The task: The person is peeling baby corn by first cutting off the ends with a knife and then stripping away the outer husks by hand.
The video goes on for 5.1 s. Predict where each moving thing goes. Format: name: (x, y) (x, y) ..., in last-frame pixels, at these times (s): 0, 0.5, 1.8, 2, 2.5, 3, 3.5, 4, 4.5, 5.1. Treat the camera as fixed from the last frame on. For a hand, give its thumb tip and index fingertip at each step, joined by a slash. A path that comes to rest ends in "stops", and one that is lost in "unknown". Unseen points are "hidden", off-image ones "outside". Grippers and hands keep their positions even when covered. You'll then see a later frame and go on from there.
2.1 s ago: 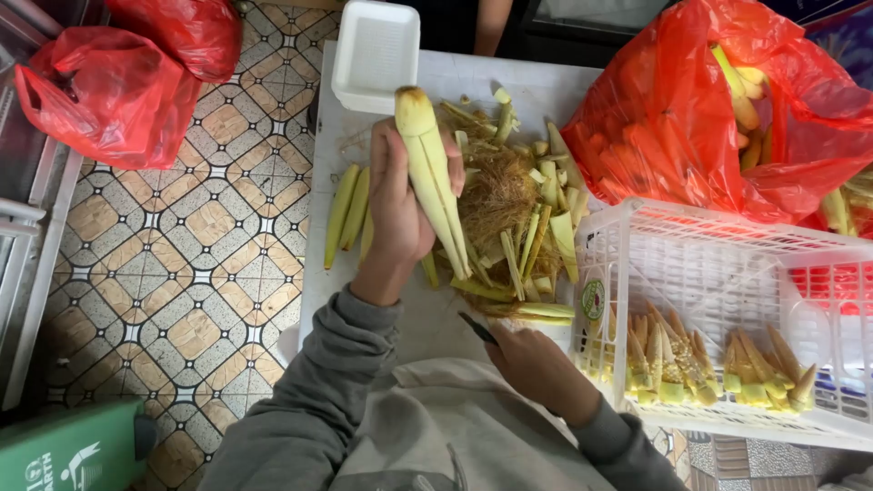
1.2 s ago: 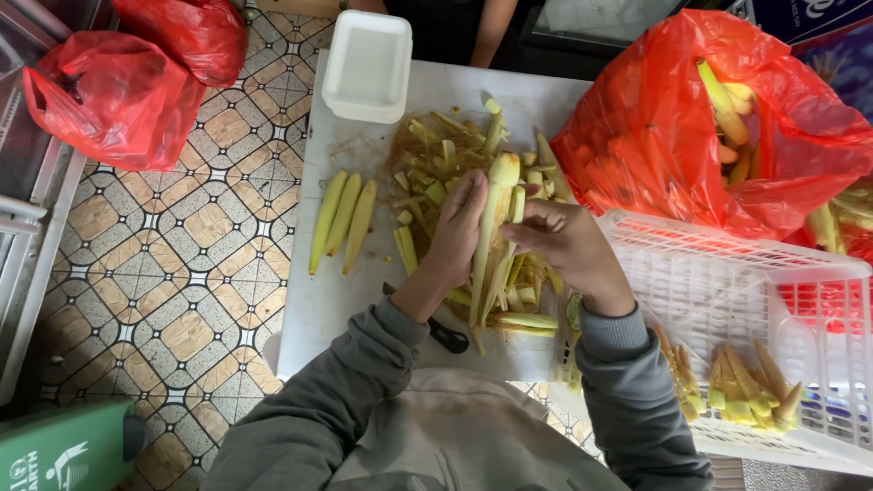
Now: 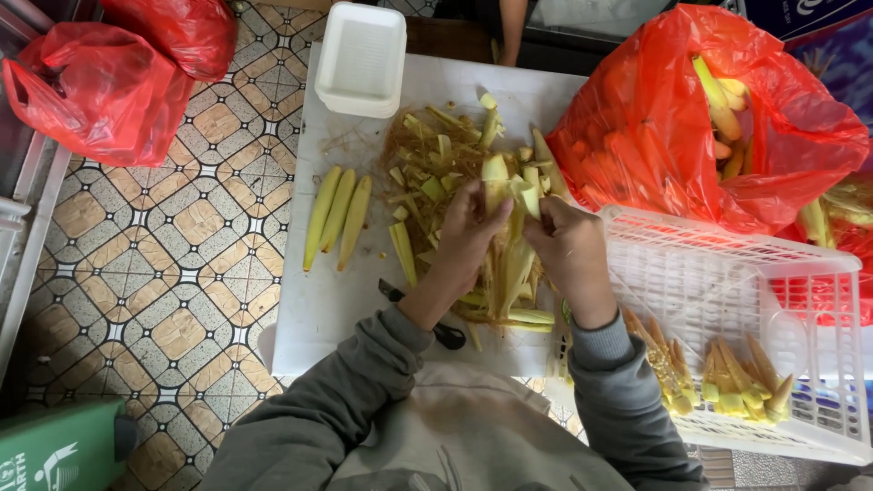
baby corn ear: (501, 229) (463, 221) (498, 208) (499, 209) (497, 216) (476, 219) (464, 212) (460, 216) (467, 230) (463, 223)
left hand: (509, 200)/(501, 182) (449, 199)/(464, 184) (511, 221)/(499, 187) (511, 223)/(500, 195) (513, 230)/(495, 207) (491, 219)/(482, 204) (467, 208)/(464, 189) (468, 197)/(465, 184) (475, 226)/(484, 206) (454, 198)/(478, 175)
right hand: (532, 223)/(538, 225) (594, 204)/(593, 205) (514, 210)/(520, 204) (513, 210)/(518, 208) (517, 217)/(518, 217) (528, 212)/(530, 216) (459, 240)/(479, 207) (463, 240)/(494, 257) (504, 247)/(516, 263) (481, 218)/(489, 202)

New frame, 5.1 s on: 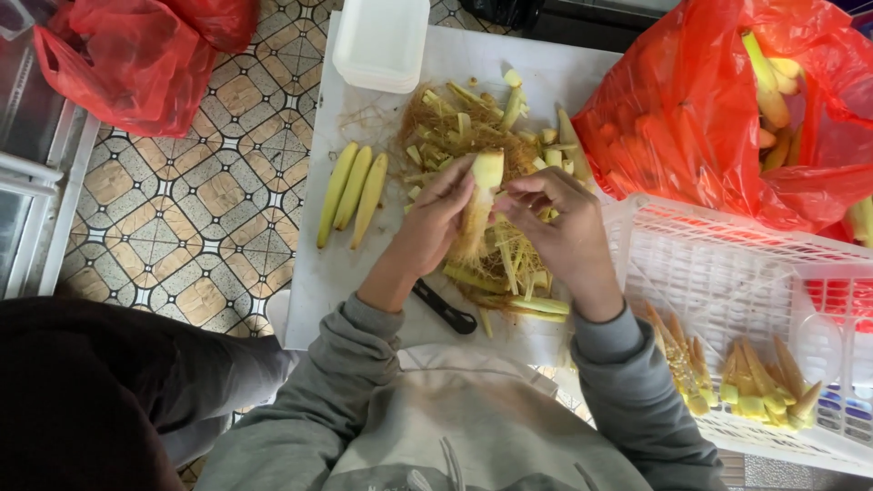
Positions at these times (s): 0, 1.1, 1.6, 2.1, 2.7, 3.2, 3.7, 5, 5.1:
baby corn ear: (477, 205) (488, 215) (482, 214) (487, 213) (487, 207) (487, 203) (489, 176) (449, 122) (464, 128)
left hand: (470, 178)/(496, 154) (496, 190)/(504, 184) (493, 188)/(498, 176) (497, 187)/(493, 192) (486, 175)/(492, 181) (484, 170)/(498, 149) (482, 147)/(493, 132) (437, 101)/(441, 75) (453, 107)/(459, 84)
right hand: (497, 200)/(506, 184) (520, 197)/(517, 202) (510, 195)/(510, 202) (509, 200)/(510, 207) (521, 193)/(517, 202) (505, 188)/(510, 170) (473, 236)/(473, 220) (503, 258)/(510, 199) (493, 231)/(504, 177)

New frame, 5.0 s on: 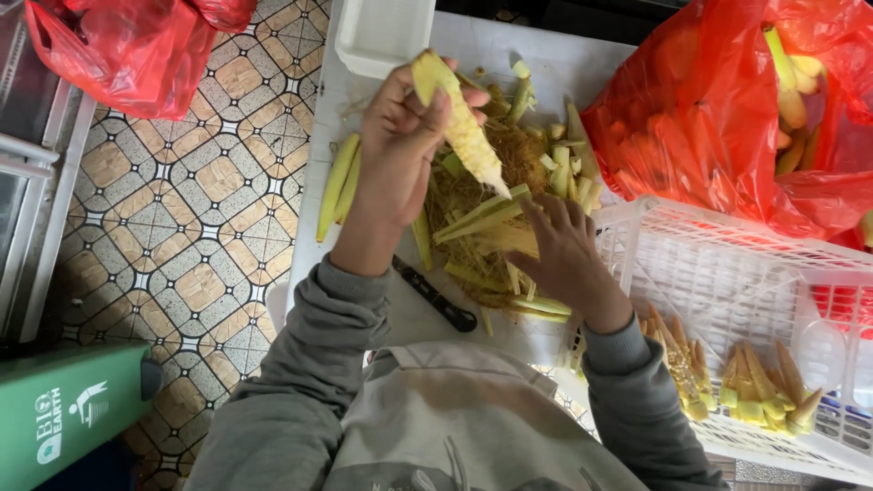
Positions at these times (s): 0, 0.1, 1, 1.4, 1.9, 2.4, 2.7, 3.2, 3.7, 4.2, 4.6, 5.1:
baby corn ear: (458, 123) (474, 129) (463, 122) (488, 153) (524, 169) (569, 190) (567, 240) (603, 214) (565, 194) (569, 202) (585, 206) (594, 176)
left hand: (446, 100)/(451, 72) (464, 107)/(470, 82) (448, 99)/(451, 76) (495, 138)/(504, 101) (531, 166)/(547, 121) (591, 212)/(571, 134) (561, 227)/(576, 233) (531, 235)/(539, 196) (567, 209)/(553, 182) (522, 182)/(522, 151) (547, 241)/(530, 247) (550, 243)/(539, 214)
right hand: (508, 260)/(517, 200) (499, 234)/(513, 179) (522, 197)/(511, 174) (505, 223)/(514, 223) (552, 188)/(537, 174) (573, 176)/(591, 135) (598, 197)/(612, 142) (672, 168)/(684, 126) (601, 153)/(619, 138) (618, 149)/(626, 142) (635, 148)/(638, 143) (672, 126)/(665, 134)

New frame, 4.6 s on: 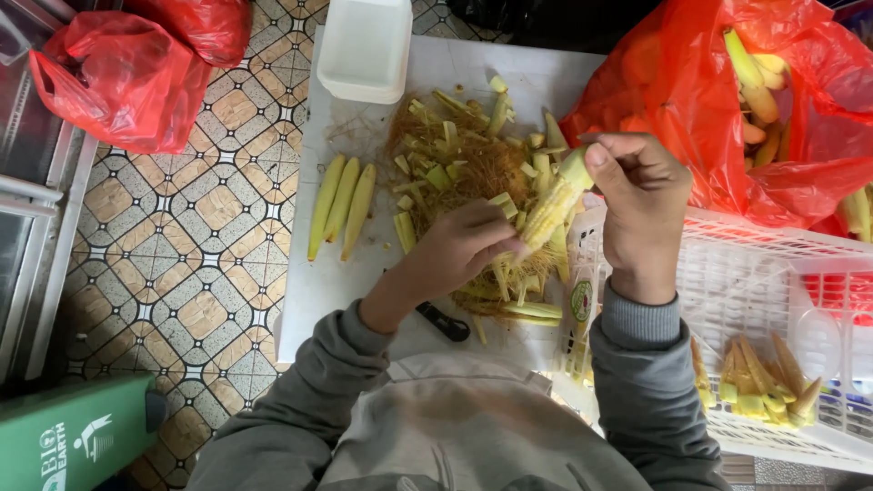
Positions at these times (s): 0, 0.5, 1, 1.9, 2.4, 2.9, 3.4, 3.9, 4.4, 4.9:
baby corn ear: (552, 205) (558, 176) (565, 181) (571, 192) (574, 183) (587, 184) (596, 164) (617, 170) (608, 178) (581, 172)
left hand: (518, 240)/(504, 248) (521, 242)/(511, 216) (521, 237)/(510, 258) (502, 241)/(501, 251) (513, 241)/(513, 253) (521, 220)/(516, 237) (554, 214)/(551, 224) (564, 235)/(561, 220) (551, 230)/(554, 238) (537, 214)/(534, 224)
right hand: (594, 147)/(598, 143) (624, 124)/(620, 132) (629, 134)/(629, 137) (640, 138)/(640, 140) (630, 126)/(632, 135) (649, 126)/(647, 131) (660, 120)/(657, 128) (681, 124)/(677, 130) (667, 132)/(662, 137) (629, 117)/(627, 124)

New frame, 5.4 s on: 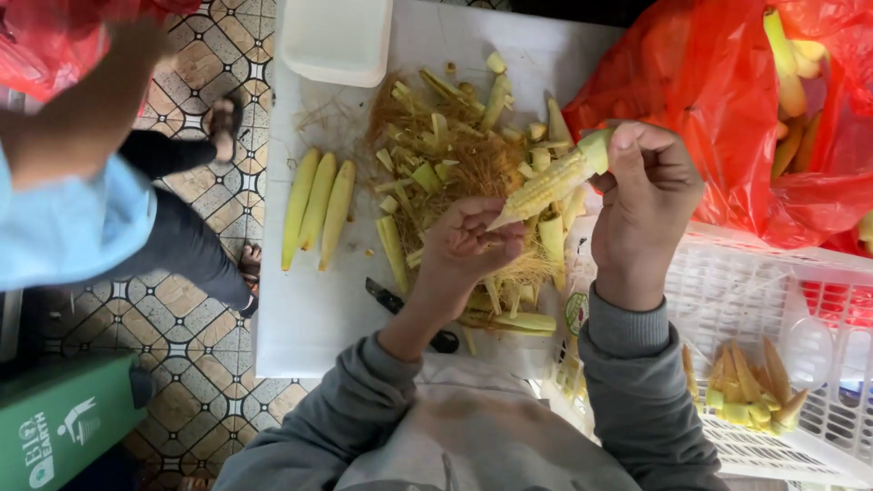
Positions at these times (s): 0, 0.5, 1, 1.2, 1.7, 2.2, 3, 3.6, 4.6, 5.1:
baby corn ear: (550, 183) (552, 192) (531, 231) (533, 225) (526, 219) (535, 212) (520, 190) (513, 208) (482, 197) (493, 216)
left hand: (515, 248)/(504, 211) (455, 207)/(472, 187) (526, 217)/(510, 232) (505, 200)/(500, 220) (532, 208)/(519, 211) (502, 199)/(491, 166) (514, 224)/(512, 189) (495, 224)/(506, 206) (457, 197)/(482, 173) (465, 218)/(492, 194)
right hand: (619, 134)/(618, 140) (619, 139)/(621, 145) (560, 177)/(563, 158) (571, 171)/(574, 153) (553, 174)/(569, 156) (567, 165)/(587, 154) (542, 217)/(531, 222) (517, 210)/(532, 225) (517, 220)/(517, 218) (509, 212)/(512, 240)

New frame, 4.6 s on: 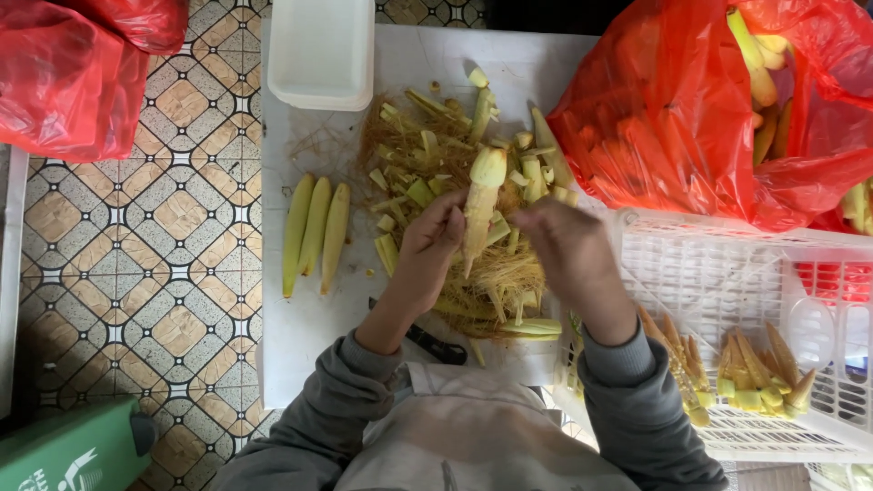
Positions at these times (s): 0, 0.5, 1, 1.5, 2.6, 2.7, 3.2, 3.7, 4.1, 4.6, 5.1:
baby corn ear: (480, 207) (492, 225) (486, 218) (499, 208) (479, 205) (479, 205) (509, 212) (524, 235) (538, 228) (543, 235) (535, 249)
left hand: (456, 209)/(478, 185) (466, 229)/(489, 204) (463, 220)/(485, 190) (475, 226)/(490, 190) (460, 217)/(472, 182) (468, 214)/(479, 177) (503, 231)/(510, 196) (479, 198)/(490, 207) (500, 206)/(496, 219) (509, 228)/(505, 250) (531, 232)/(526, 243)
right hand: (516, 227)/(516, 225) (509, 220)/(514, 246) (525, 223)/(531, 229) (494, 247)/(506, 255) (529, 246)/(529, 254) (526, 244)/(529, 253) (523, 215)/(527, 175) (541, 215)/(545, 190) (575, 198)/(560, 184) (578, 202)/(558, 181) (566, 217)/(540, 197)

